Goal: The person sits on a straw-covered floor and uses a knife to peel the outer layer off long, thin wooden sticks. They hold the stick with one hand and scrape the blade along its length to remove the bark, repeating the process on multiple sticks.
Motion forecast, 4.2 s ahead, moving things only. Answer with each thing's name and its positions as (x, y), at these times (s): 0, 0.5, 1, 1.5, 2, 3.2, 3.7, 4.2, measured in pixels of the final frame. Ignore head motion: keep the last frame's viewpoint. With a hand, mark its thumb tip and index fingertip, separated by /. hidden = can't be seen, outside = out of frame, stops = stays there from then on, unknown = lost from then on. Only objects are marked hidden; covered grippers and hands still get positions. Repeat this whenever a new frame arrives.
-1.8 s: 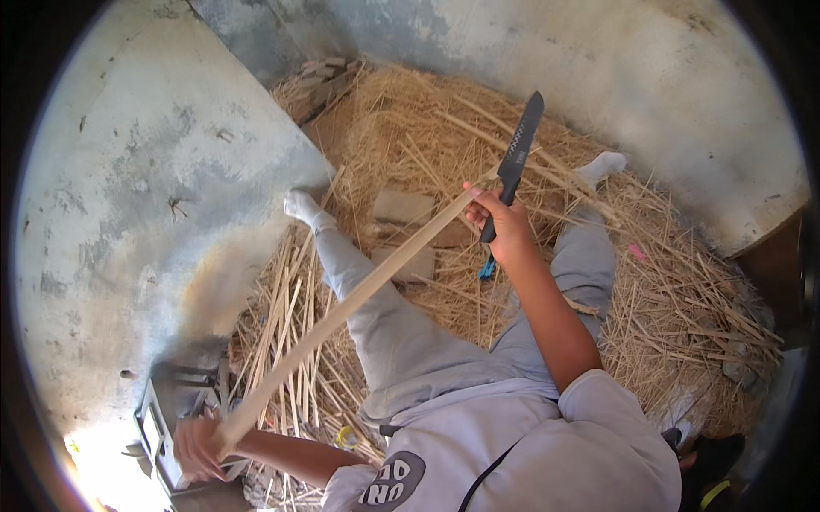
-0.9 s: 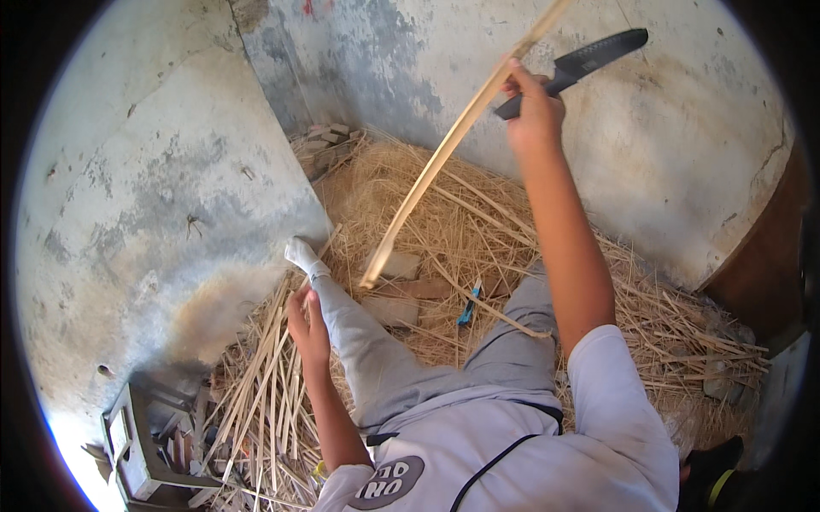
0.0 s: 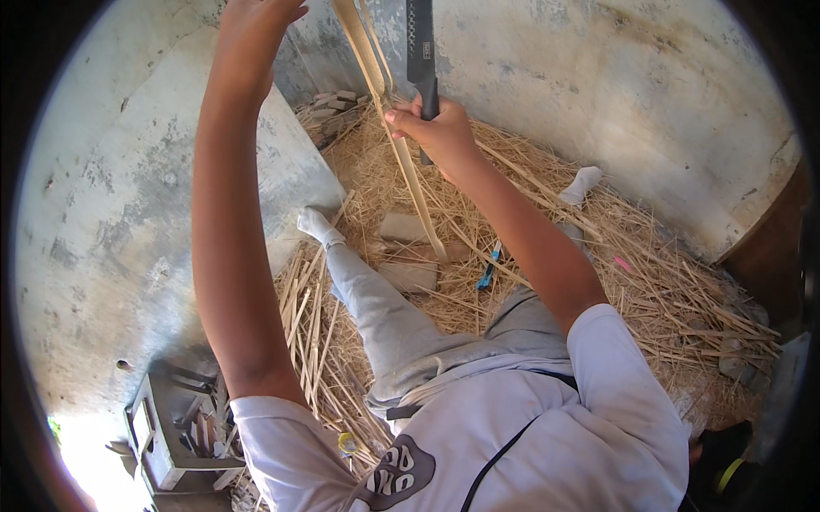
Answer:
black kitchen knife: (422, 61) (438, 88) (437, 104) (439, 104) (445, 105) (448, 245) (447, 192) (450, 259)
long split bamboo stick: (393, 125) (410, 135) (410, 153) (398, 144) (400, 147) (375, 152) (373, 148) (372, 145)
left hand: outside outside outside (378, 75)/(398, 32) (97, 84)/(117, 50) outside/(322, 1) unknown
right hand: (391, 118)/(417, 124) (404, 136)/(429, 145) (403, 149)/(432, 156) (403, 157)/(433, 160) (403, 157)/(434, 163) (442, 253)/(453, 269) (449, 211)/(457, 228) (450, 268)/(463, 281)

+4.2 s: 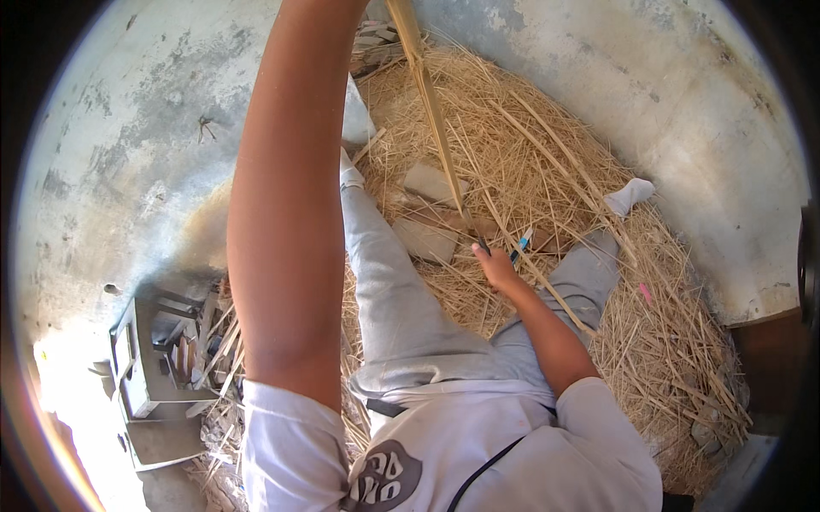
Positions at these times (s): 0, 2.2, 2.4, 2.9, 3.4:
black kitchen knife: (477, 234) (469, 239) (462, 221) (524, 214) (506, 234)
long split bamboo stick: (427, 96) (292, 207) (269, 243) (301, 252) (315, 221)
right hand: (474, 245)/(484, 261) (471, 251)/(482, 263) (466, 251)/(477, 267) (516, 231)/(523, 243) (502, 251)/(506, 266)

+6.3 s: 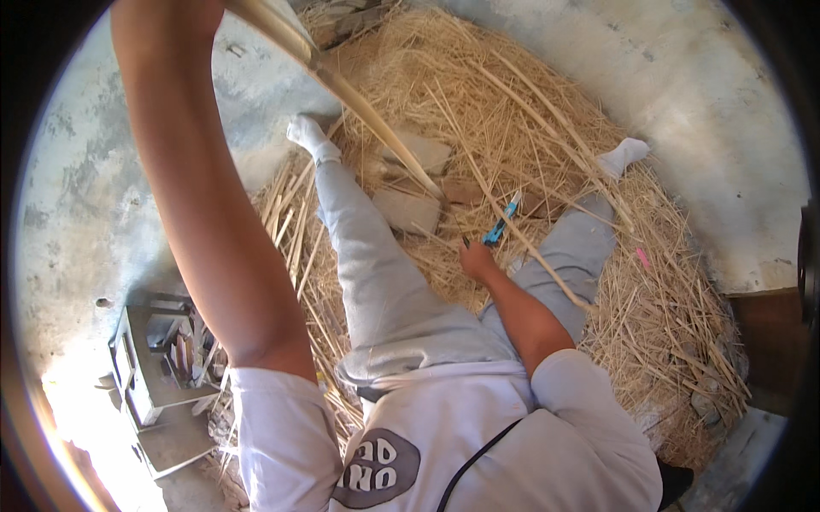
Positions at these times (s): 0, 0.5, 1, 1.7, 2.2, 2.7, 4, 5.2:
black kitchen knife: (465, 242) (465, 211) (457, 205) (461, 211) (453, 187) (476, 196) (467, 216) (458, 202)
long split bamboo stick: (348, 96) (315, 99) (324, 94) (317, 113) (354, 104) (371, 97) (338, 118) (313, 94)
right hand: (458, 236)/(470, 248) (468, 224)/(473, 241) (444, 220)/(452, 220) (458, 226)/(463, 249) (446, 185)/(447, 208) (471, 201)/(474, 223) (462, 221)/(469, 247) (457, 219)/(461, 233)

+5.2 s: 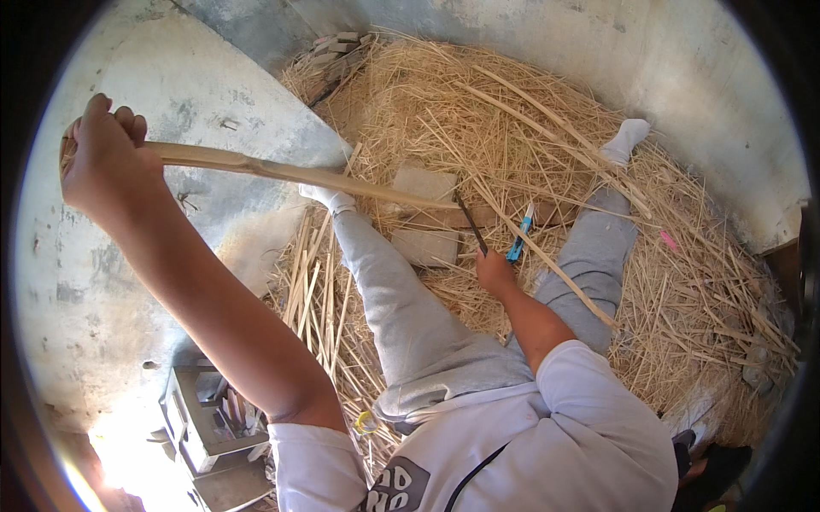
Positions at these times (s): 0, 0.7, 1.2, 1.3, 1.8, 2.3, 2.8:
black kitchen knife: (474, 228) (476, 241) (478, 220) (475, 236) (460, 195) (449, 214) (454, 235)
long split bamboo stick: (295, 173) (282, 181) (285, 184) (281, 180) (291, 169) (283, 205) (295, 201)
left hand: (103, 103)/(96, 118) (115, 126)/(108, 139) (116, 134)/(110, 147) (114, 132)/(106, 144) (99, 113)/(98, 154) (114, 48)/(102, 91) (121, 35)/(114, 76)
right hand: (475, 245)/(483, 257) (475, 257)/(479, 272) (469, 227)/(473, 234) (476, 257)/(486, 265) (468, 209)/(477, 235) (473, 234)/(486, 262) (463, 257)/(479, 267)

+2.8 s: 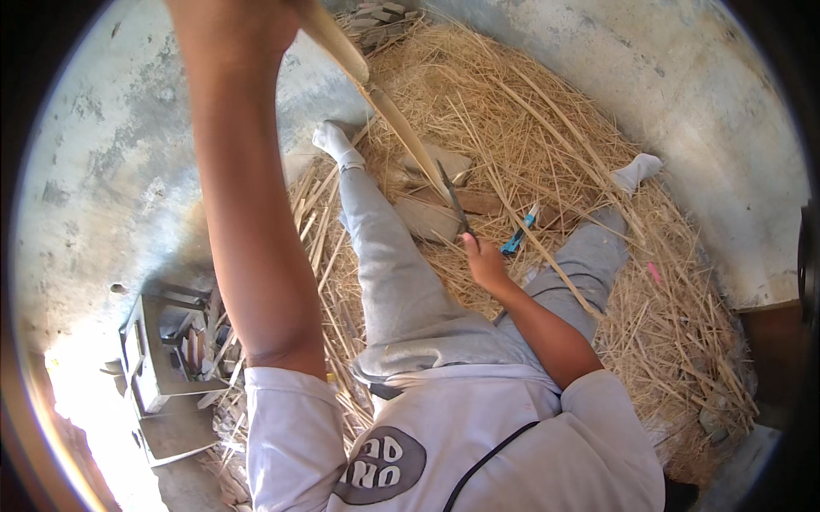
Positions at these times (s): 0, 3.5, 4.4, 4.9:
black kitchen knife: (459, 211) (537, 187) (488, 214) (492, 237)
long split bamboo stick: (382, 102) (446, 124) (385, 140) (398, 142)
right hand: (464, 234)/(475, 248) (502, 209)/(500, 230) (487, 219)/(489, 241) (494, 233)/(493, 249)

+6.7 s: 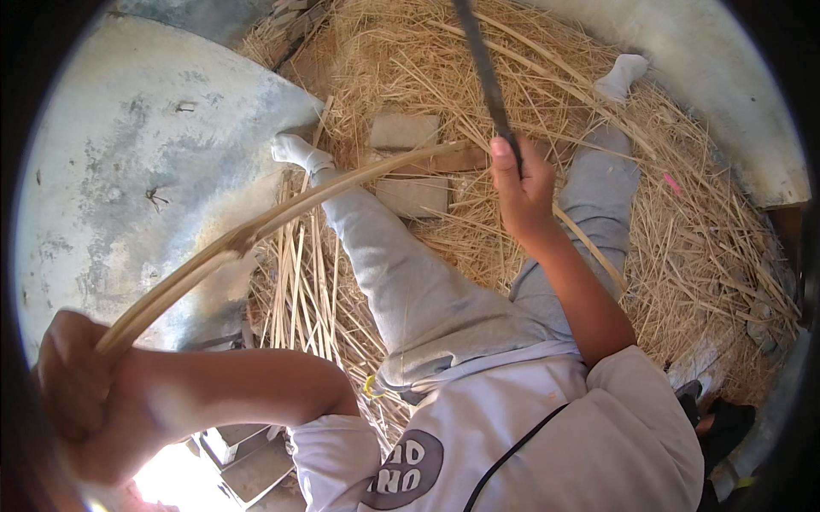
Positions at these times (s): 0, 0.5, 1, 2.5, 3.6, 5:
black kitchen knife: (492, 92) (491, 112) (461, 125) (395, 190) (463, 185) (493, 182)
long split bamboo stick: (282, 215) (278, 244) (276, 272) (293, 270) (291, 277) (307, 256)
right hand: (496, 145)/(493, 162) (497, 158)/(501, 184) (475, 173)/(483, 197) (419, 209)/(430, 204) (468, 195)/(482, 213) (483, 186)/(491, 204)

